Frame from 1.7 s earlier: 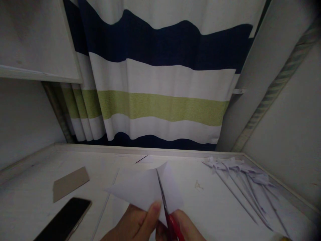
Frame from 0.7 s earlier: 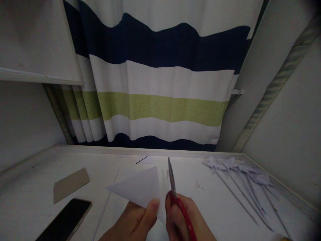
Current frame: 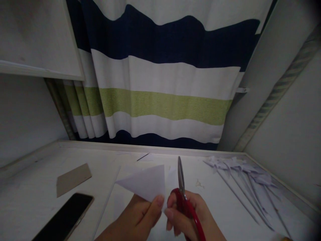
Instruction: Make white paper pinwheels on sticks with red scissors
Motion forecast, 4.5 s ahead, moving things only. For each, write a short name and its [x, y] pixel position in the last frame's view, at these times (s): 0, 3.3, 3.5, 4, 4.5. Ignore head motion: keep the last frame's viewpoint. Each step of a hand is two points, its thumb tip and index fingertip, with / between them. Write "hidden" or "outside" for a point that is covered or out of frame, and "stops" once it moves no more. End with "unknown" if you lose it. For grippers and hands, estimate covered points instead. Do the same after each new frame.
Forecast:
red-handled scissors: [184, 198] [189, 198] [201, 188] [192, 195] [168, 190]
folded white paper square: [148, 183] [146, 184] [165, 202] [162, 215] [130, 171]
left hand: [165, 195]/[162, 236] [157, 201]/[159, 238] [174, 225]/outside [162, 193]/[165, 200] [131, 157]/[140, 157]
right hand: [162, 210]/[168, 212] [173, 205]/[178, 210] [179, 199]/[180, 194] [169, 203]/[177, 204] [166, 198]/[168, 196]

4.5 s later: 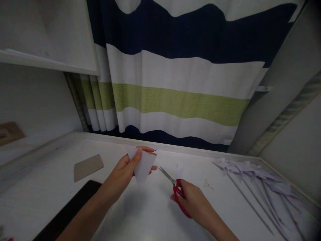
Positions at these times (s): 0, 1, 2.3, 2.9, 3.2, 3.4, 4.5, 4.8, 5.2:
red-handled scissors: [176, 187] [163, 196] [168, 204] stops
folded white paper square: [143, 164] [149, 175] [169, 186] [170, 199] [171, 201] [174, 198] [175, 197] [177, 196] [178, 186]
left hand: [144, 151]/[151, 152] [151, 157]/[156, 163] [168, 183]/[173, 180] [168, 189]/[176, 177] [161, 191]/[177, 191] [160, 194]/[175, 180] [174, 202]/[176, 194] [175, 213]/[179, 190] [173, 184]/[179, 184]
right hand: [174, 194]/[176, 192] [170, 197]/[169, 193] [185, 181]/[184, 176] [181, 190]/[178, 176] [189, 193]/[179, 192] [193, 193]/[180, 192] [180, 191]/[185, 174] [185, 188]/[186, 172] [183, 187]/[191, 163]

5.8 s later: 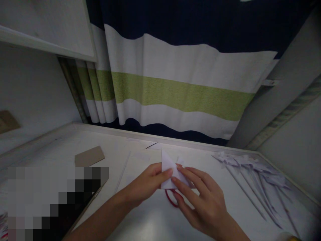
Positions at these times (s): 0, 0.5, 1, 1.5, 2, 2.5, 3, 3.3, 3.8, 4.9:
folded white paper square: [172, 173] [179, 192] [186, 199] [179, 180] [179, 179] [179, 179] [177, 179] [177, 180] [176, 187] [180, 196]
left hand: [176, 171]/[183, 173] [179, 186]/[178, 187] [182, 192]/[186, 193] [180, 184]/[178, 181] [177, 177]/[178, 176] [178, 177]/[177, 175] [174, 176]/[173, 175] [176, 177]/[174, 177] [178, 177]/[176, 183] [180, 181]/[177, 193]
right hand: [181, 196]/[174, 182] [180, 187]/[184, 187] [189, 187]/[187, 191] [182, 190]/[182, 185] [183, 188]/[183, 186] [184, 187]/[184, 188] [194, 177]/[191, 178] [185, 188]/[186, 192] [187, 189]/[191, 197] [182, 187]/[183, 198]

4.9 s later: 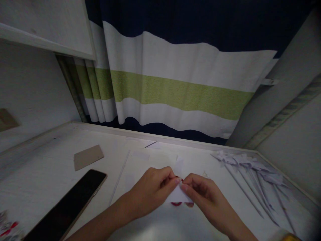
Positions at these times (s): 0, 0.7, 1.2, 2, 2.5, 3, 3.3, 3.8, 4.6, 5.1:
red-handled scissors: [176, 204] [176, 204] [176, 204] [176, 204] [176, 204] [170, 183] [168, 183] [185, 177] [180, 195] [180, 195]
folded white paper square: [179, 194] [178, 196] [181, 192] [180, 186] [182, 174] [151, 158] [149, 162] [153, 166] [156, 176] [156, 176]
left hand: [178, 179]/[176, 190] [176, 182]/[172, 187] [177, 187]/[172, 192] [167, 183]/[165, 198] [173, 171]/[171, 179] [152, 149]/[151, 157] [154, 150]/[151, 153] [158, 152]/[165, 161] [154, 158]/[169, 176] [152, 158]/[166, 176]
right hand: [181, 185]/[182, 195] [179, 188]/[181, 196] [180, 188]/[182, 194] [184, 183]/[185, 190] [188, 176]/[188, 181] [172, 185]/[172, 186] [171, 186]/[170, 185] [185, 181]/[175, 174] [181, 204]/[170, 210] [182, 207]/[167, 209]

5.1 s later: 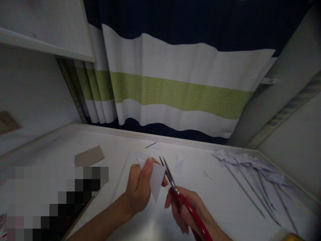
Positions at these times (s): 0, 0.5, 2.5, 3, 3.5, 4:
red-handled scissors: [179, 195] [178, 195] hidden hidden [171, 193] [171, 193]
folded white paper square: [155, 177] [156, 177] [185, 176] [172, 170] [176, 162] [171, 164]
left hand: [151, 158]/[165, 176] [152, 160]/[165, 179] [187, 165]/[183, 180] [179, 161]/[174, 172] [174, 158]/[173, 164] [169, 148]/[182, 169]

